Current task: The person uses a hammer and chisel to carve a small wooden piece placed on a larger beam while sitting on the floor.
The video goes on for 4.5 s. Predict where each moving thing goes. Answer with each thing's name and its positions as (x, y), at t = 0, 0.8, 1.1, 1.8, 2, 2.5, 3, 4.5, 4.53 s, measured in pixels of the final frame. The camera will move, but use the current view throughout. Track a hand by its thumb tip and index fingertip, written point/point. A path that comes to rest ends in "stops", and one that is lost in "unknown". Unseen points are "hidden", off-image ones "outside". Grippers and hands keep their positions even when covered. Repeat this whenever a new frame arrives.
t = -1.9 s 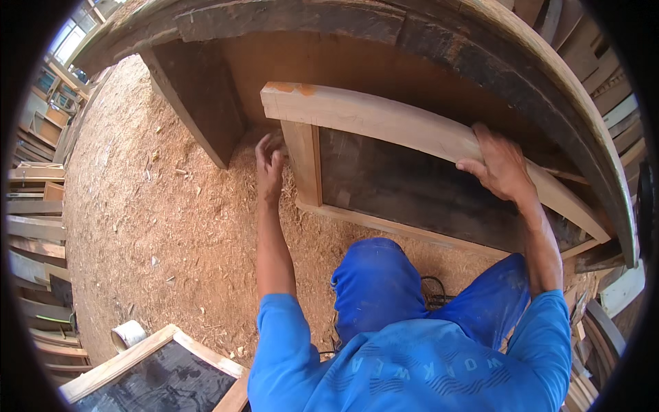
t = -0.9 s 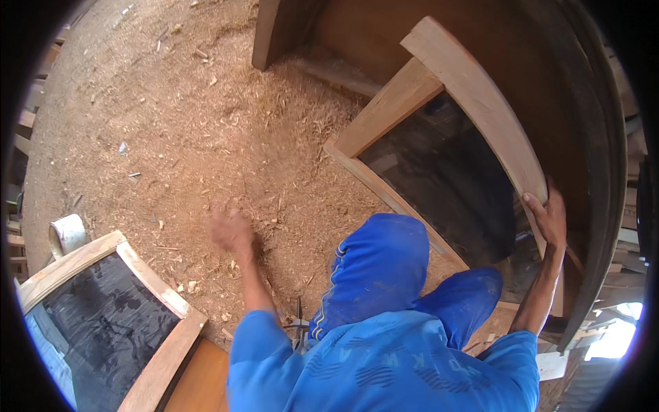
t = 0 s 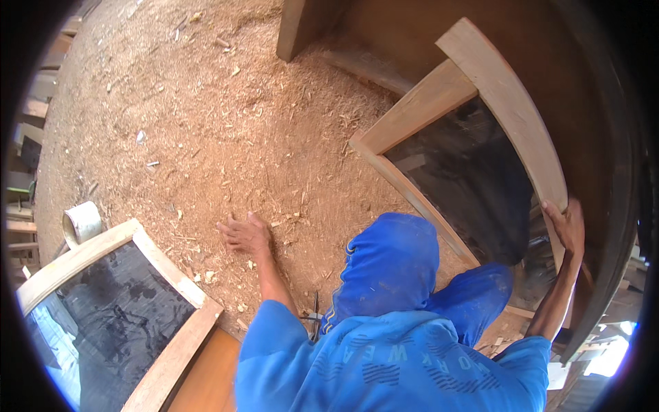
wood-framed dark glass panel: (468, 173) (477, 204) (521, 306) stops
left hand: (246, 214)/(223, 216) (311, 131)/(313, 117) (329, 149)/(317, 134) (368, 163)/(357, 144) (369, 167)/(358, 148) (373, 214)/(358, 197) (521, 316)/(531, 276) (566, 230)/(566, 204) (567, 232)/(566, 208)
right hand: (547, 204)/(555, 194) (520, 175)/(529, 161) (554, 265)/(563, 244) (604, 258)/(609, 252) (606, 254)/(609, 247) (590, 266)/(605, 260) (521, 359)/(520, 346) (500, 382)/(492, 381) (504, 381)/(496, 380)

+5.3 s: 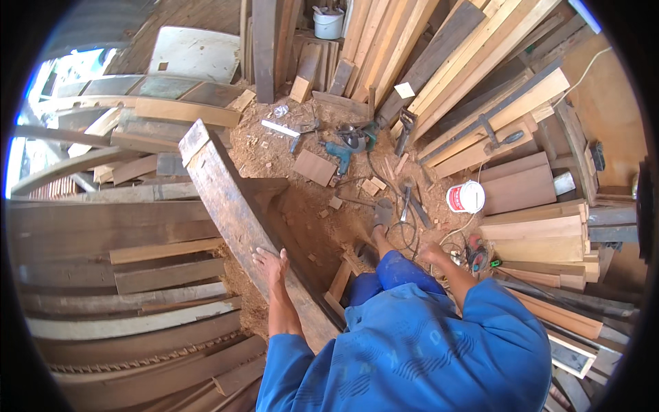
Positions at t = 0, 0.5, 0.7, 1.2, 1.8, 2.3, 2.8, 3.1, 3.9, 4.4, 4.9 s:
left hand: (286, 251)/(258, 249) (285, 262)/(255, 255) (287, 266)/(256, 259) (266, 257)/(247, 258) (249, 218)/(224, 213) (248, 209)/(226, 207) (251, 210)/(229, 205) (253, 208)/(231, 203) (250, 210)/(231, 204) (246, 210)/(226, 206) (242, 214)/(219, 211)
right hand: (421, 255)/(423, 255) (389, 251)/(389, 249) (392, 262)/(392, 256) (386, 236)/(389, 241) (385, 191)/(385, 193) (386, 176)/(389, 177) (382, 173)/(379, 172) (382, 177)/(383, 177) (367, 211)/(368, 208) (370, 213)/(369, 207) (411, 191)/(411, 201)

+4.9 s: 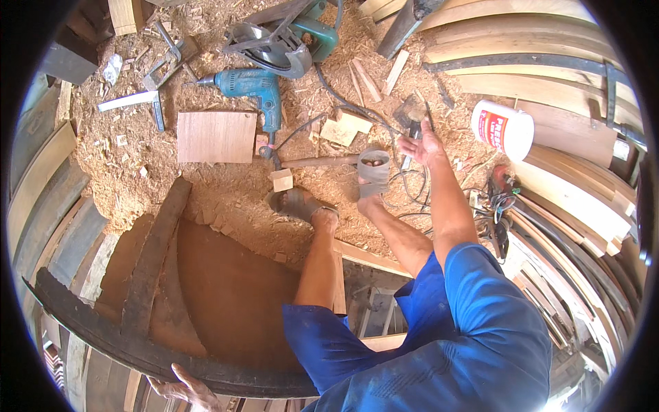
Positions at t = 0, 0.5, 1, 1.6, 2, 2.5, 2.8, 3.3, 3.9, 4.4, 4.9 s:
black-handled chisel: (412, 142) (376, 186) (401, 240) (213, 396) (237, 405) (255, 388) (254, 392) (256, 394) (258, 396) (286, 408) (261, 403)
rectangular wooden board: (216, 137) (216, 137) (216, 137) (216, 137) (216, 137) (216, 137) (216, 137) (216, 137) (216, 137) (228, 134) (204, 153)
left hand: (172, 363)/(149, 371) (177, 354)/(151, 369) (179, 354)/(151, 370) (167, 372)/(154, 361) (231, 395)/(217, 381) (253, 381)/(234, 374) (254, 386)/(229, 383) (257, 387)/(236, 380) (264, 395)/(258, 390) (266, 405)/(259, 398) (265, 402)/(254, 393)
right hand: (420, 122)/(416, 131) (373, 187)/(374, 171) (405, 253)/(406, 240) (252, 391)/(244, 369) (302, 388)/(281, 371) (424, 290)/(424, 278) (417, 257)/(419, 246) (400, 231)/(400, 223) (270, 181)/(270, 166) (244, 140)/(254, 134) (222, 174)/(224, 163)

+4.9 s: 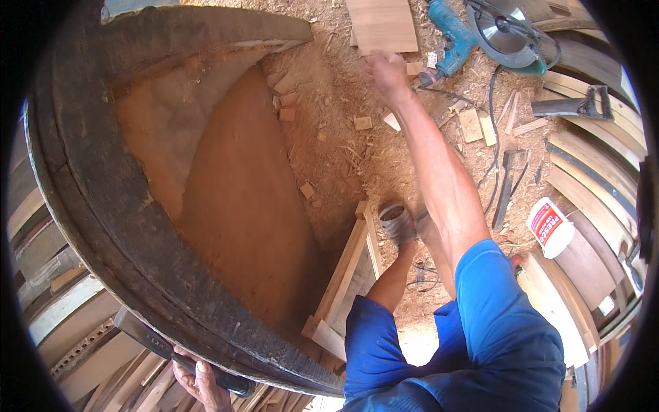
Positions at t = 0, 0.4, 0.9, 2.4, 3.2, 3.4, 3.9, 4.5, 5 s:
rectangular wooden board: (382, 23) (378, 20) (385, 20) (318, 31) stops
narrow wooden stick: (513, 112) (513, 112) (513, 112) (513, 112) (513, 112) (513, 112) (513, 112) (512, 108) (535, 126)
left hand: (197, 365)/(181, 339) (200, 366)/(173, 343) (204, 365)/(191, 345) (189, 356)/(178, 333) (181, 351)/(165, 323) (182, 351)/(168, 324) (181, 350)/(173, 328) (188, 347)/(176, 323) (179, 347)/(166, 322)
right hand: (365, 56)/(370, 52) (366, 47)/(406, 18) (384, 36)/(390, 27) (495, 120)/(505, 122) (442, 158)/(449, 153) (447, 153)/(453, 141) (454, 114)/(450, 107) (507, 117)/(516, 115) (521, 124)/(530, 137)

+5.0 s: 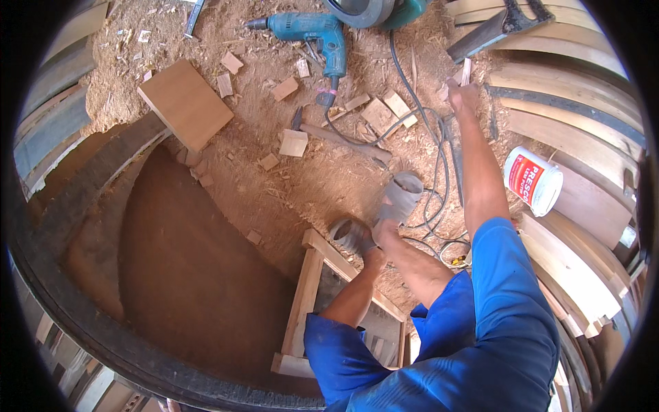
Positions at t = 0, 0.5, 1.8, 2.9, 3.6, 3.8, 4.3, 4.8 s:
black-handled chisel: hidden (173, 384) (185, 359) (177, 370) outside outside outside (449, 377)
narrow wooden stick: (465, 74) (462, 154) (102, 384) hidden outside outside outside (191, 368)
flat wooden strip: (447, 89) (455, 195) (132, 408) (107, 361) stops
left hand: (167, 391)/(159, 376) (175, 383)/(161, 366) (186, 353)/(149, 350) (180, 367)/(151, 356) outside outside outside (191, 349)/(194, 347)
right hand: (448, 80)/(466, 89) (444, 165)/(452, 156) (134, 371)/(133, 353) outside outside outside outside (426, 394)/(422, 367)

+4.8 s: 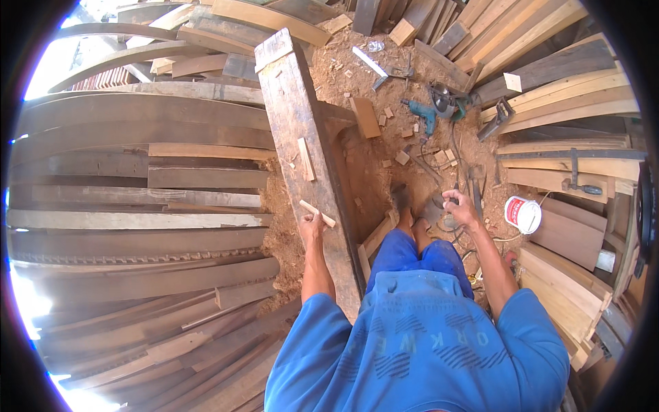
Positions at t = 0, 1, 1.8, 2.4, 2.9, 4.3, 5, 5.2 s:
black-handled chisel: (453, 201) (309, 228) (288, 232) (307, 226) (308, 218) (277, 254) (286, 277) (281, 221)
wooden-handled hammer: (423, 167) (423, 167) (415, 171) (443, 193) (431, 186) (421, 297) (350, 226) (332, 200)
narrow wooden stick: (317, 213) (317, 222) (314, 239) (318, 229) (322, 219) (310, 230) (310, 230) (316, 218)
left hand: (318, 211)/(314, 216) (316, 218)/(312, 222) (302, 233)/(292, 231) (315, 219)/(310, 222) (322, 209)/(319, 214) (289, 254)/(288, 251) (289, 286)/(288, 277) (288, 231)/(284, 221)
right hand: (445, 206)/(444, 197) (434, 202)/(435, 205) (422, 182)/(424, 177) (445, 204)/(444, 194) (427, 195)/(430, 198) (404, 308)/(408, 304) (339, 233)/(345, 223) (333, 223)/(341, 214)

